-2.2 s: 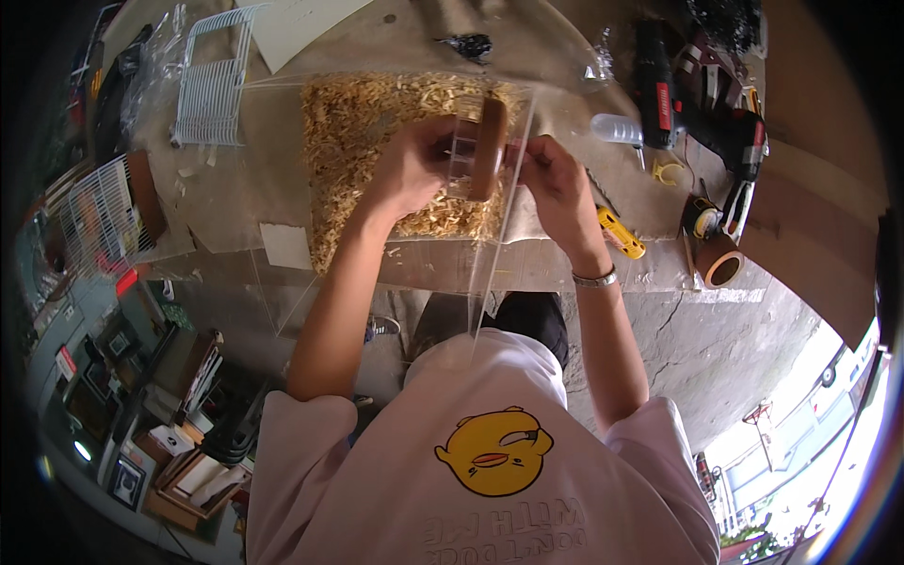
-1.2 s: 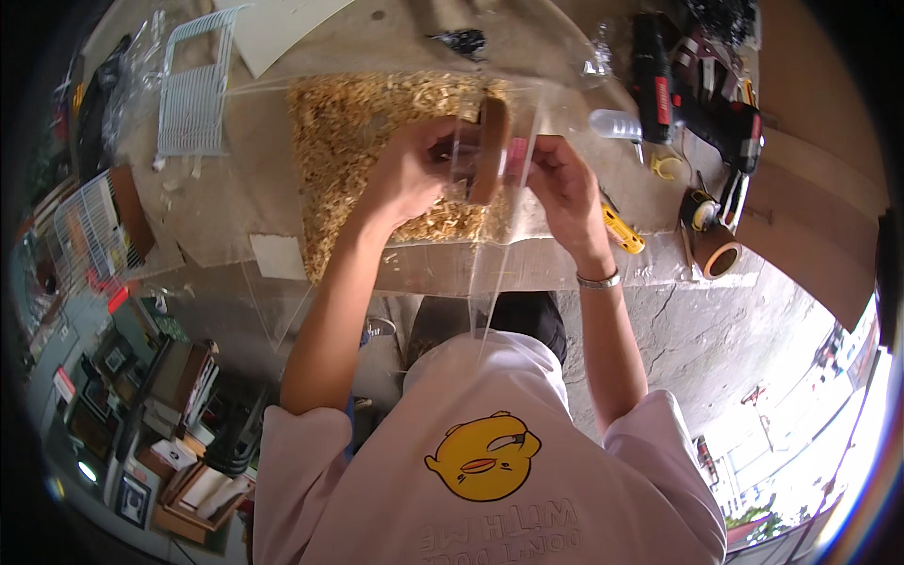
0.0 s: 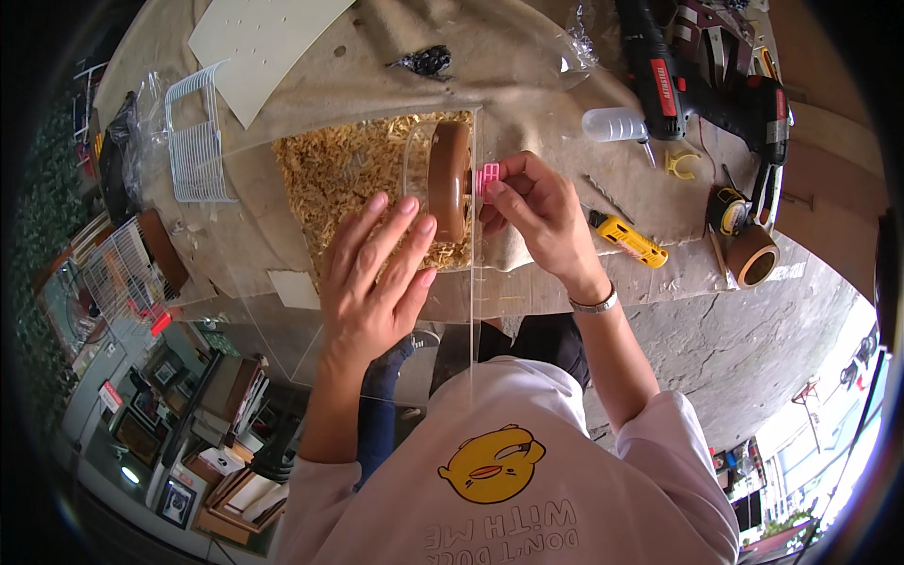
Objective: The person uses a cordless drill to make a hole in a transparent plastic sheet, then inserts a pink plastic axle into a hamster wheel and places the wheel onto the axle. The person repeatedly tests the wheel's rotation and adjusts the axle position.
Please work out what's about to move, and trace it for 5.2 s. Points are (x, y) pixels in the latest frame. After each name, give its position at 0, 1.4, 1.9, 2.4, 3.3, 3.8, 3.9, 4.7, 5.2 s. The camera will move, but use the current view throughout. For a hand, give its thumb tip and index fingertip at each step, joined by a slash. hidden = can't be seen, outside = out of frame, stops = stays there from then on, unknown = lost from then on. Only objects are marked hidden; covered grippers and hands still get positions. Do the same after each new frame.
brown and clear hamster wheel: (439, 181) (458, 178) (501, 166) (506, 167) (497, 171) stops
left hand: (428, 267)/(427, 220) (436, 177)/(406, 174) (461, 198)/(470, 169) (478, 190)/(483, 174) (428, 243)/(418, 231) (446, 337)/(437, 320) (440, 283)/(431, 265) (468, 187)/(475, 170) (467, 190)/(477, 163)
right hand: (491, 185)/(487, 183) (514, 182)/(505, 174) (535, 177)/(531, 172) (538, 180)/(537, 174) (536, 168)/(530, 174) (537, 168)/(532, 172) (536, 172)/(535, 172) (524, 172)/(525, 167) (527, 174)/(529, 171)

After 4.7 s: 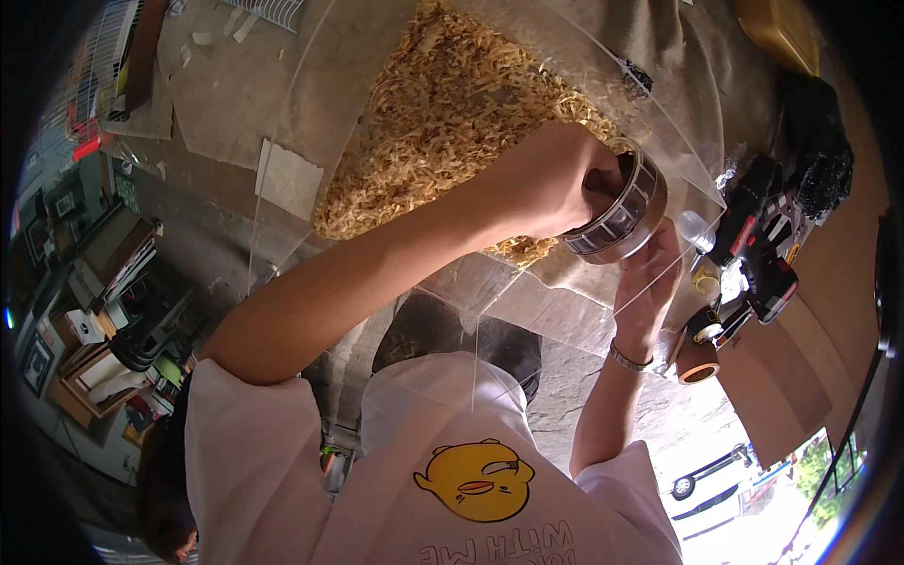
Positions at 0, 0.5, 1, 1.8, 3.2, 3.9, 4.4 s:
brown and clear hamster wheel: (617, 208) (617, 206) (614, 207) (614, 207) (612, 206) (600, 202) (612, 204)
pink plastic axle: hidden hidden hidden hidden (629, 255) (631, 229) (631, 229)
left hand: (590, 205)/(605, 196) (587, 207)/(608, 191) (581, 173)/(607, 149) (537, 309)/(585, 260) (522, 318)/(528, 283) (540, 320)/(544, 293) (504, 301)/(546, 263)
right hand: (637, 226)/(630, 218) (634, 227)/(629, 222) (637, 226)/(630, 220) (643, 232)/(634, 220) (650, 246)/(627, 235) (589, 254)/(589, 252) (599, 239)/(600, 233)

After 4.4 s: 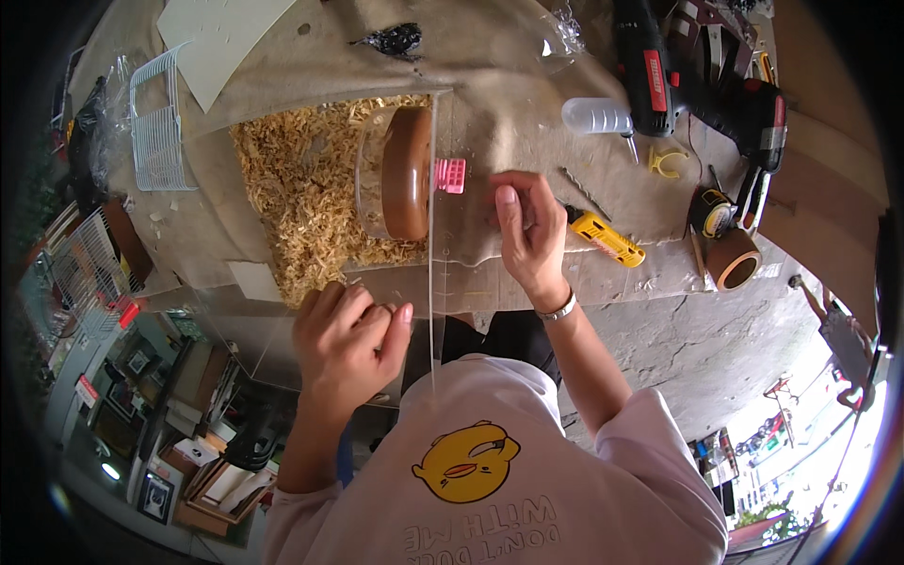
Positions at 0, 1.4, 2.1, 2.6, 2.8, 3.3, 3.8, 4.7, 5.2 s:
brown and clear hamster wheel: (397, 172) (397, 172) (397, 172) (397, 172) (397, 172) (397, 172) (397, 172) (397, 172) (424, 165)
left hand: (398, 305)/(399, 258) (336, 294)/(327, 261) (204, 336)/(186, 315) (249, 324)/(224, 292) (252, 326)/(229, 294) (255, 330)/(231, 296) (253, 326)/(232, 294) (253, 362)/(229, 333) (435, 212)/(424, 195)
right hand: (496, 192)/(497, 186) (490, 171)/(482, 163) (441, 247)/(465, 184) (425, 286)/(455, 250) (422, 247)/(439, 171) (398, 223)/(419, 145) (383, 220)/(411, 127) (461, 289)/(480, 248) (502, 326)/(515, 300)

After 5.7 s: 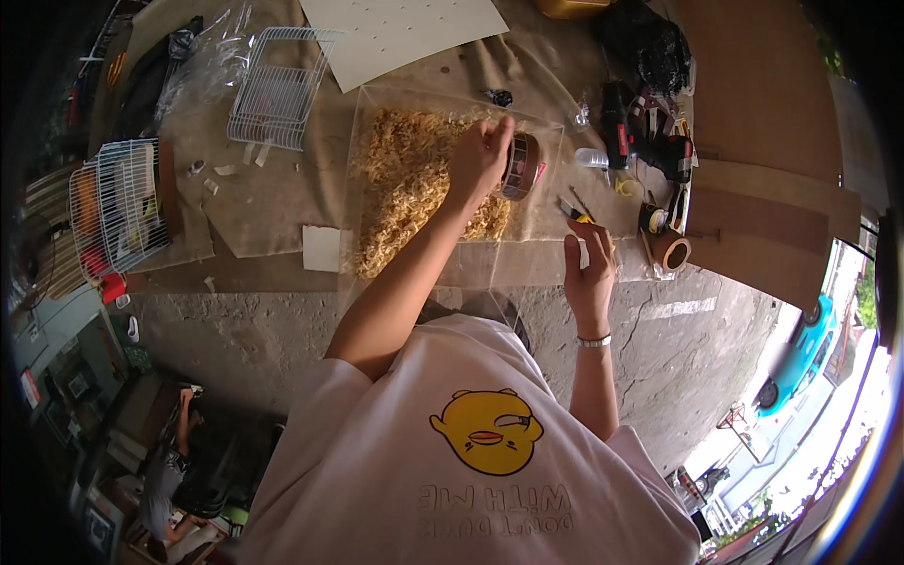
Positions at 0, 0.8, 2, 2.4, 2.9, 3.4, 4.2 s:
left hand: (513, 125)/(500, 145) (497, 175)/(501, 165) (482, 170)/(478, 162) (418, 203)/(419, 180) (327, 218)/(332, 198) (340, 218)/(348, 198) (317, 230)/(326, 217)
right hand: (572, 236)/(575, 223) (527, 175)/(524, 173) (550, 180)/(564, 161) (500, 245)/(522, 207) (509, 211)/(532, 182) (508, 191)/(530, 144) (513, 241)/(531, 231)

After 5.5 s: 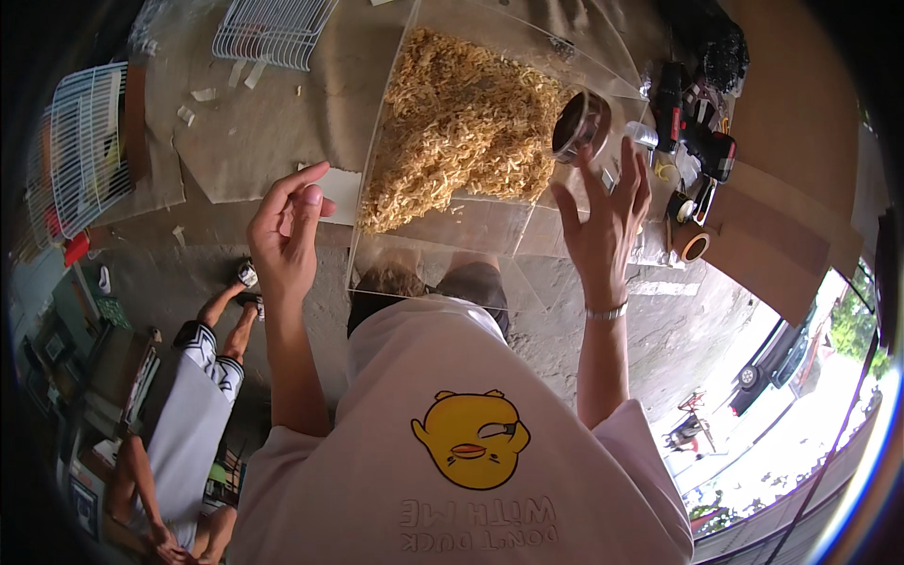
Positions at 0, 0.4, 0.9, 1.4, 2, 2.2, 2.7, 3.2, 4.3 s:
pink plastic axle: (611, 146) (611, 146) (611, 146) (611, 146) (611, 146) (611, 146) (602, 143) (579, 125) (563, 121)
left hand: (311, 188)/(321, 164) (298, 219)/(307, 210) (349, 282)/(354, 283) (364, 294)/(366, 293) (352, 253)/(353, 255) (327, 250)/(330, 249) (378, 313)/(377, 309) (412, 311)/(412, 308) (415, 318)/(417, 314)
right hand: (556, 188)/(584, 147) (603, 218)/(618, 198) (586, 222)/(588, 218) (583, 215)/(584, 216) (574, 205)/(576, 208) (584, 198)/(582, 197) (572, 134)/(575, 120) (562, 120)/(549, 129) (566, 126)/(561, 124)

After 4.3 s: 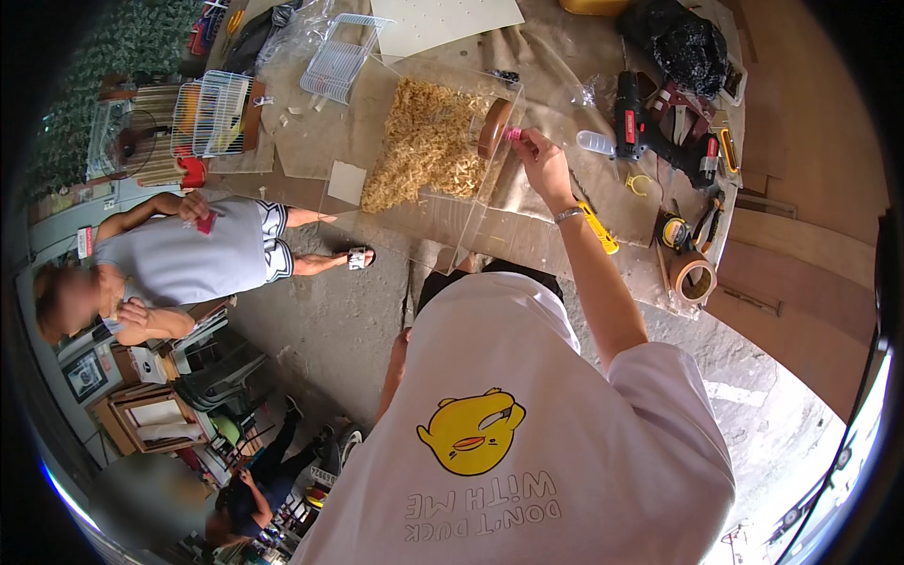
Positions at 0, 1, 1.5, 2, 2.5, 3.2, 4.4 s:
brown and clear hamster wheel: (490, 127) (490, 127) (490, 127) (490, 127) (510, 135) (509, 135) (493, 127)
pink plastic axle: (514, 136) (512, 133) (523, 133) (532, 148) (542, 145) stops
left hand: (411, 310)/(416, 312) (403, 308)/(405, 308) (393, 311)/(397, 318) (426, 158)/(438, 161) (496, 144)/(506, 137) (497, 141)/(506, 137) (491, 135)/(496, 130)
right hand: (515, 138)/(521, 141) (539, 183)/(543, 184) (522, 139)/(526, 138) (530, 144)/(527, 153) (536, 148)/(535, 145) stops

